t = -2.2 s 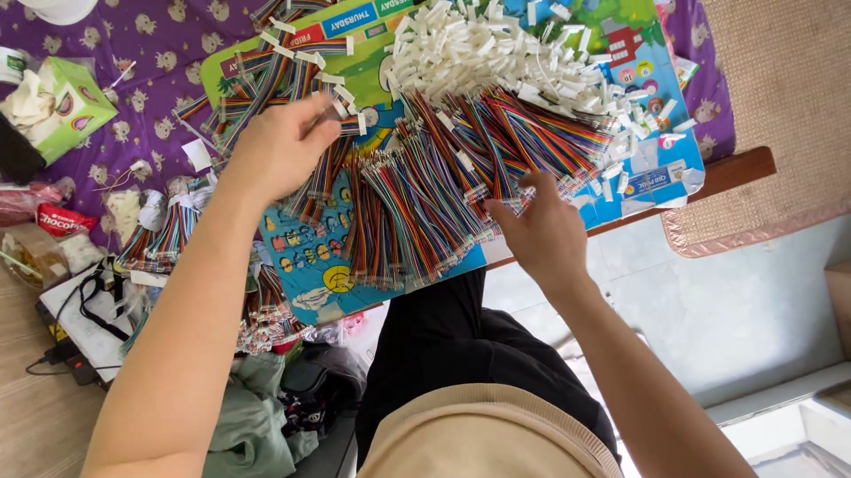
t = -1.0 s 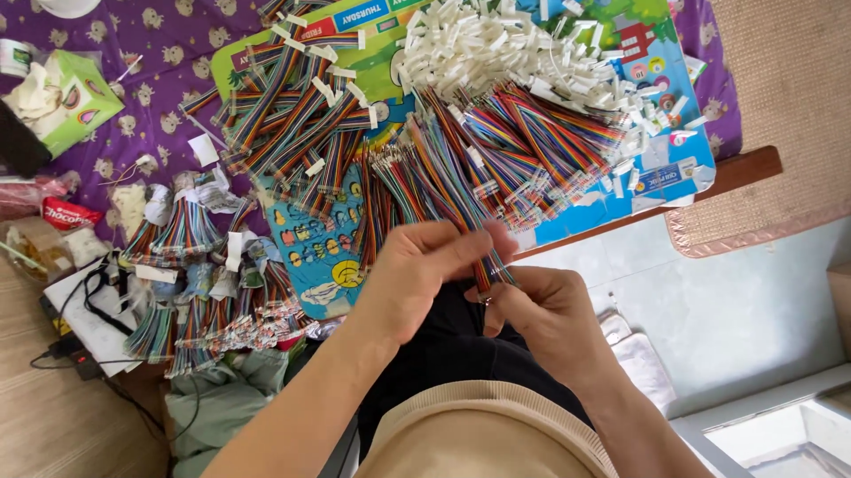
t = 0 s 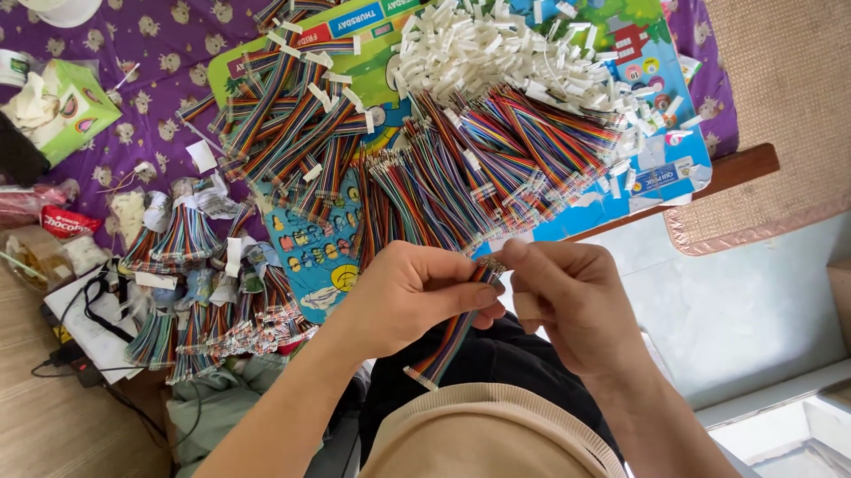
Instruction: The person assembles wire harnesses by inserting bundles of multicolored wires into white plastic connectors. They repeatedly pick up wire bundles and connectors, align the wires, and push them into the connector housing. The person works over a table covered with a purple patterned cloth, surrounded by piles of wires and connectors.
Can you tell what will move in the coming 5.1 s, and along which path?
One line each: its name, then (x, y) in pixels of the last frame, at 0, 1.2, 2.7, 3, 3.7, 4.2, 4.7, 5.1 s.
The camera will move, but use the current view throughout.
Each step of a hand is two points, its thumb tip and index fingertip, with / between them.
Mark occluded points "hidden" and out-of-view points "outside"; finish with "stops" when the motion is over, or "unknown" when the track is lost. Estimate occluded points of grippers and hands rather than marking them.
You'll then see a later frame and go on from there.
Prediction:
rainbow wire bundle: (456, 325) (456, 323) (486, 297) (458, 321) (446, 318) (437, 313) (434, 309) (458, 313)
left hand: (495, 294)/(491, 312) (491, 288)/(495, 286) (496, 307)/(500, 312) (503, 311)/(506, 315) (492, 317)/(491, 324) (488, 314)/(489, 320) (489, 306)/(488, 314) (492, 306)/(496, 327)
right hand: (510, 245)/(499, 280) (496, 241)/(478, 264) (501, 296)/(487, 285) (509, 304)/(493, 284) (515, 307)/(500, 295) (515, 309)/(501, 295) stops

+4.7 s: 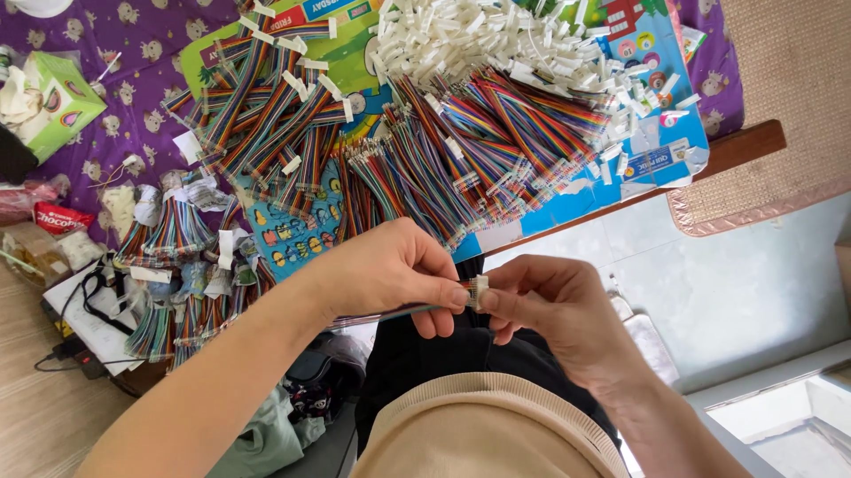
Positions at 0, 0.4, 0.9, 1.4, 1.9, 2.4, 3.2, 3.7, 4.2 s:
rainbow wire bundle: (396, 312) (419, 317) (427, 298) (424, 291) (427, 281) (264, 37) stops
white plastic connector: (480, 292) (486, 297) (471, 301) (469, 296) (459, 279) (328, 27) stops
rainbow wire bundle: hidden hidden hidden hidden hidden hidden (435, 181) (467, 182) (435, 216)
left hand: (464, 302)/(465, 310) (467, 302)/(471, 324) (464, 308)/(461, 328) (457, 301)/(439, 328) (451, 284)/(439, 304) (355, 107)/(343, 62) (451, 208)/(480, 202) (472, 260)/(480, 245) (452, 231)/(468, 232)
right hand: (485, 302)/(481, 290) (489, 303)/(484, 295) (471, 310)/(472, 311) (471, 302)/(469, 303) (458, 283)/(458, 274) (574, 149)/(591, 123) (466, 260)/(456, 268) (470, 276)/(448, 278) (458, 308)/(439, 316)

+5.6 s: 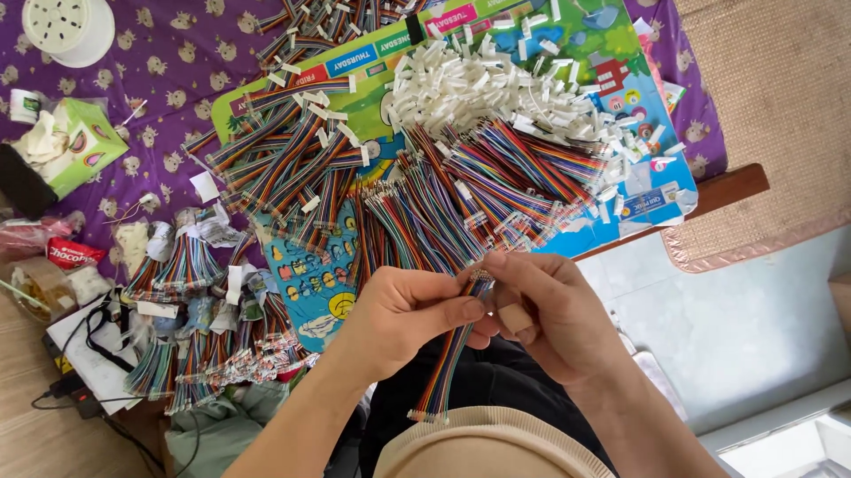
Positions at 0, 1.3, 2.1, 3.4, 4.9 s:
rainbow wire bundle: (452, 345) (444, 340) (439, 348) (441, 351) (428, 357)
right hand: (483, 258)/(454, 268) (493, 280)/(475, 276) (488, 278)/(478, 286) (491, 285)/(475, 289) (472, 270)/(463, 283)

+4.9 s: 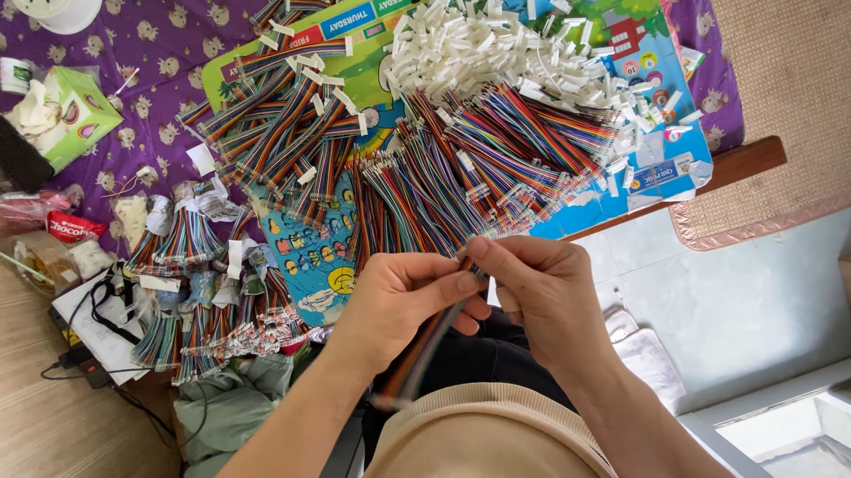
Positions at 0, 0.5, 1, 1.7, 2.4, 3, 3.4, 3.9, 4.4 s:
rainbow wire bundle: (429, 332) (413, 295) (443, 320) (447, 314) (425, 320) (413, 314) (409, 311) (406, 308) (420, 311)
white plastic connector: hidden (504, 290) (501, 280) (496, 267) (509, 297) (501, 293) stops
left hand: (476, 282)/(477, 291) (448, 258)/(461, 257) (481, 296)/(496, 294) (485, 296)/(496, 292) (487, 312)/(491, 315) (480, 310)/(482, 316) stops
right hand: (476, 243)/(466, 257) (501, 301)/(482, 218) (485, 270)/(471, 265) (505, 279)/(481, 245) (524, 300)/(505, 280) (510, 296)/(496, 274) (508, 294)/(489, 271) (508, 297)/(492, 275) (507, 299)/(496, 285)

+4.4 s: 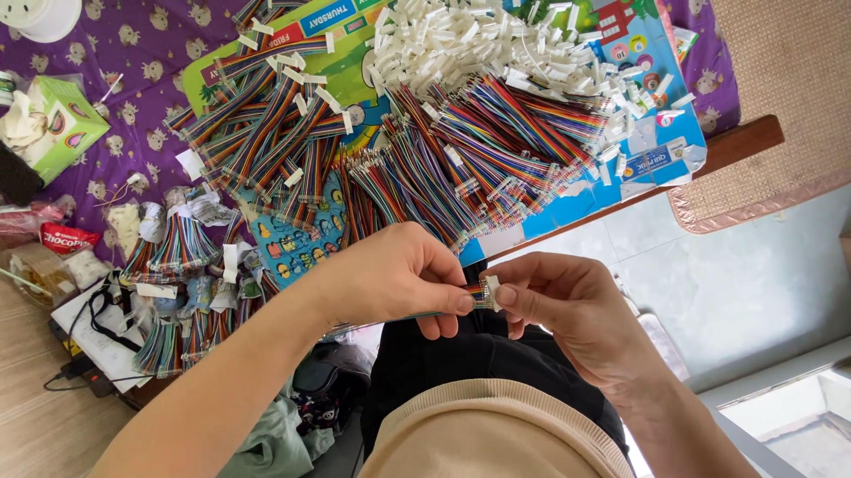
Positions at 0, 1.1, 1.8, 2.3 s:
rainbow wire bundle: (410, 313) (466, 296) (459, 285) (274, 117)
white plastic connector: (492, 292) (488, 291) (489, 289) (335, 116)
left hand: (468, 304)/(474, 312) (478, 302)/(469, 319) (475, 296)/(450, 313) (345, 143)/(349, 148)
right hand: (500, 295)/(488, 281) (491, 292)/(488, 289) (491, 291)/(490, 288) (621, 148)/(596, 137)

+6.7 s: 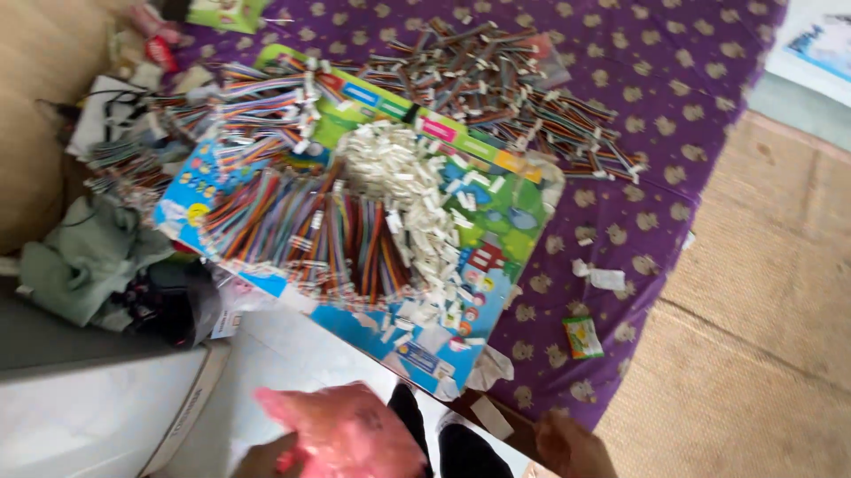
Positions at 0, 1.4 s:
colorful cartoon lap table: (359, 219) (397, 219)
pink plastic bag: (343, 432) (199, 281)
left hand: (307, 456)/(316, 440) (204, 217)/(214, 238)
right hand: (555, 412)/(546, 419) (571, 255)/(572, 268)

